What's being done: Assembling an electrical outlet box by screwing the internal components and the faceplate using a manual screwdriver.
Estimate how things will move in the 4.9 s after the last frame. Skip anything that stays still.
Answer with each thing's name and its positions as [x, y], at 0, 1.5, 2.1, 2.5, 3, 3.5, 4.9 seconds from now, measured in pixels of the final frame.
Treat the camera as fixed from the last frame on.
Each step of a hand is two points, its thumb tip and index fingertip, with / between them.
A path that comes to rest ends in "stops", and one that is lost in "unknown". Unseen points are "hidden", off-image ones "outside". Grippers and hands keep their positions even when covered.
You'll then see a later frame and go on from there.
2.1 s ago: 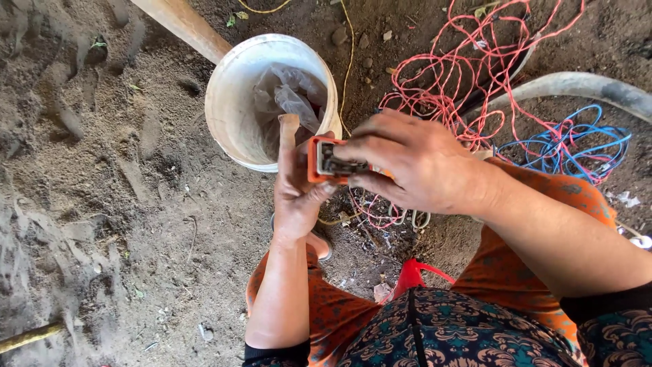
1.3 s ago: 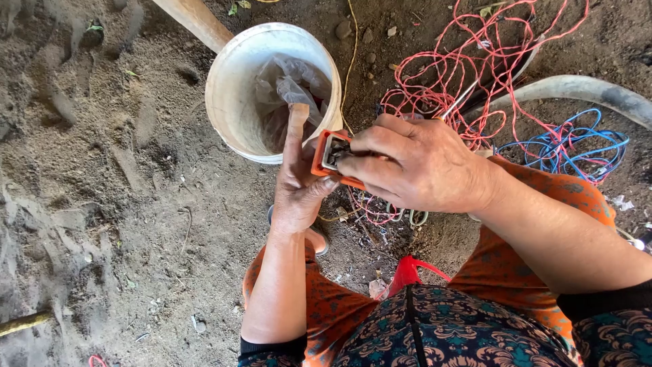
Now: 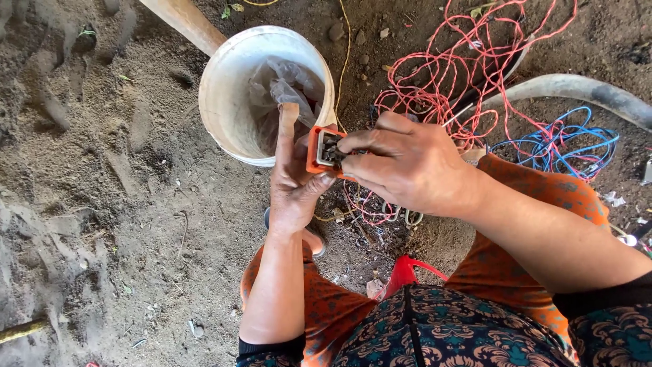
left hand: [331, 176]/[289, 109] [330, 180]/[290, 110] [333, 183]/[290, 112] [329, 183]/[289, 112] [326, 180]/[287, 111] [331, 184]/[293, 112] [320, 183]/[277, 114]
right hand: [339, 168]/[355, 168] [356, 162]/[364, 151] [349, 170]/[360, 166] [341, 179]/[342, 163] [354, 165]/[355, 159] [342, 172]/[354, 166] [341, 148]/[367, 156]

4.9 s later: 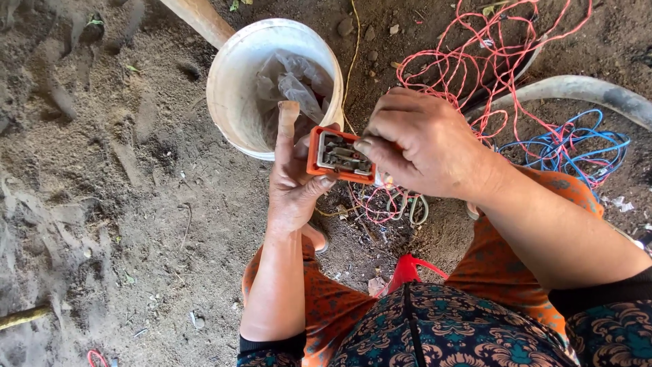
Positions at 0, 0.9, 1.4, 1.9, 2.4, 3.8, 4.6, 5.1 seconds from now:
orange electrical outlet box: [342, 155] [354, 198] [345, 200] [342, 200] [347, 204] [341, 200] [343, 189] [339, 181]
black and orange screwdriver: hidden [451, 183] hidden hidden hidden [431, 153] [432, 144] [434, 141]
left hand: [331, 179]/[288, 108] [344, 207]/[331, 169] [337, 218]/[317, 168] [321, 209]/[329, 175] [328, 207]/[341, 177] [348, 213]/[344, 186] [332, 200]/[308, 154] [327, 195]/[305, 150]
right hand: [354, 144]/[379, 153] [358, 223]/[352, 184] [346, 223]/[342, 183] [341, 226]/[332, 184] [363, 194]/[338, 193] [352, 214]/[342, 196] [342, 203]/[342, 196] [343, 202]/[334, 193]

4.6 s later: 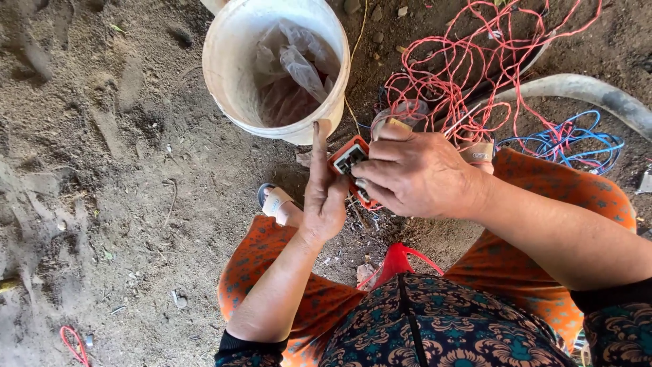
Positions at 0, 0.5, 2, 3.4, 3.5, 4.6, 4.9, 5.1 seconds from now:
orange electrical outlet box: [354, 167] [352, 158] [368, 142] [375, 131] [377, 128] [400, 186] [394, 177] [383, 159]
black and orange screwdriver: [458, 122] [465, 118] [492, 113] [518, 124] [519, 132] hidden hidden [518, 117]
left hand: [339, 179]/[317, 128] [336, 173]/[317, 122] [357, 155]/[331, 102] [383, 165]/[338, 107] [382, 161]/[344, 114] [380, 203]/[394, 159] [387, 199]/[393, 131] [392, 188]/[389, 124]
right hand: [354, 181]/[355, 174] [358, 179]/[349, 169] [377, 139]/[372, 147] [385, 138]/[389, 138] [393, 138]/[396, 141] [396, 184]/[393, 177] [388, 173]/[401, 168] [389, 158]/[401, 156]

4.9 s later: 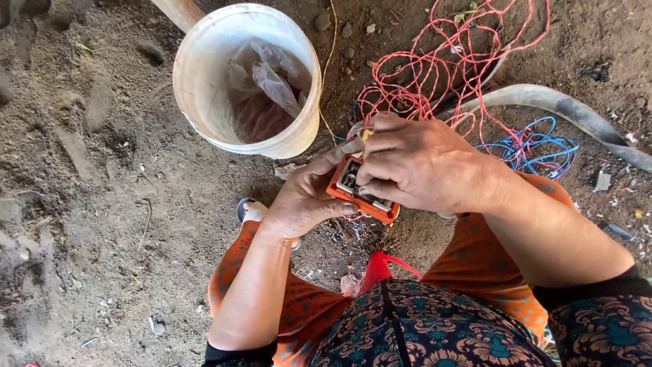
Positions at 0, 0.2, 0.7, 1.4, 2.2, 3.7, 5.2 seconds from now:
orange electrical outlet box: [363, 191] [351, 174] [310, 160] [215, 202] [239, 188] [276, 200] [293, 197]
black and orange screwdriver: hidden [469, 131] [445, 85] hidden hidden [314, 162] [328, 154]
left hand: [357, 212]/[360, 146] [361, 201]/[356, 140] [303, 186]/[285, 133] [206, 223]/[215, 191] [230, 208]/[229, 170] [252, 224]/[279, 164] [264, 212]/[303, 166]
right hand: [356, 187]/[368, 182] [356, 173]/[368, 170] [401, 88]/[395, 78] [376, 144]/[378, 141] [364, 151]/[374, 131] [282, 190]/[277, 178] [296, 185]/[296, 178]

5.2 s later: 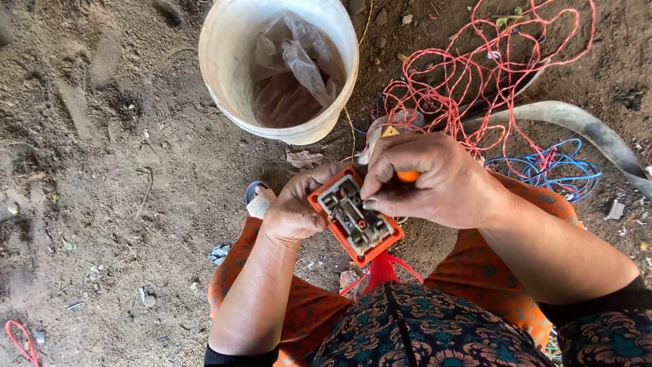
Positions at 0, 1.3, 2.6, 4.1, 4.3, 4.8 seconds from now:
orange electrical outlet box: [354, 215] [356, 208] [360, 191] [345, 205] [348, 209] [319, 191]
black and orange screwdriver: [407, 175] [405, 172] [406, 167] [426, 185] [460, 153] [572, 50]
left hand: [321, 228]/[361, 178] [330, 222]/[355, 171] [345, 215]/[347, 158] [316, 222]/[340, 163] [319, 220]/[344, 163] [283, 188]/[336, 150]
right hand: [362, 203]/[366, 197] [358, 196]/[370, 185] [377, 179]/[380, 178] [389, 194]/[380, 192] [382, 205]/[370, 210] outside

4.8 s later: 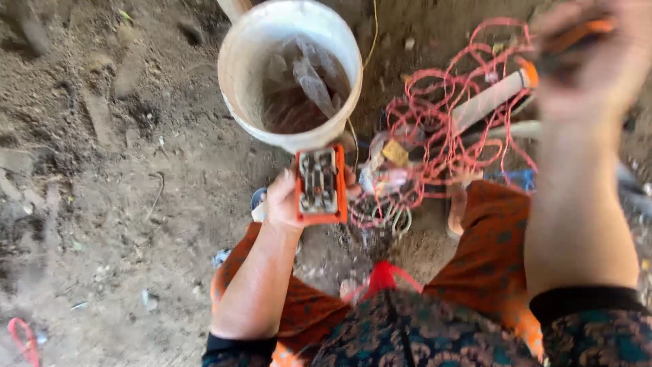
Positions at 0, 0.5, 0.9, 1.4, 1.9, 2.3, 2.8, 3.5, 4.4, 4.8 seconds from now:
orange electrical outlet box: [321, 183] [294, 170] [295, 163] [284, 161] [271, 159] stops
black and orange screwdriver: [538, 67] [461, 89] [404, 106] [384, 122] [377, 176] [373, 174] [372, 173] [373, 174] [380, 174] [380, 173]
left hand: [290, 178]/[338, 149] [276, 154]/[319, 149] [277, 148]/[313, 142] [262, 150]/[301, 131] [246, 149]/[275, 128] [243, 146]/[280, 125] [246, 145]/[286, 123] [248, 144]/[282, 118] [249, 144]/[287, 124] [248, 148]/[288, 126]

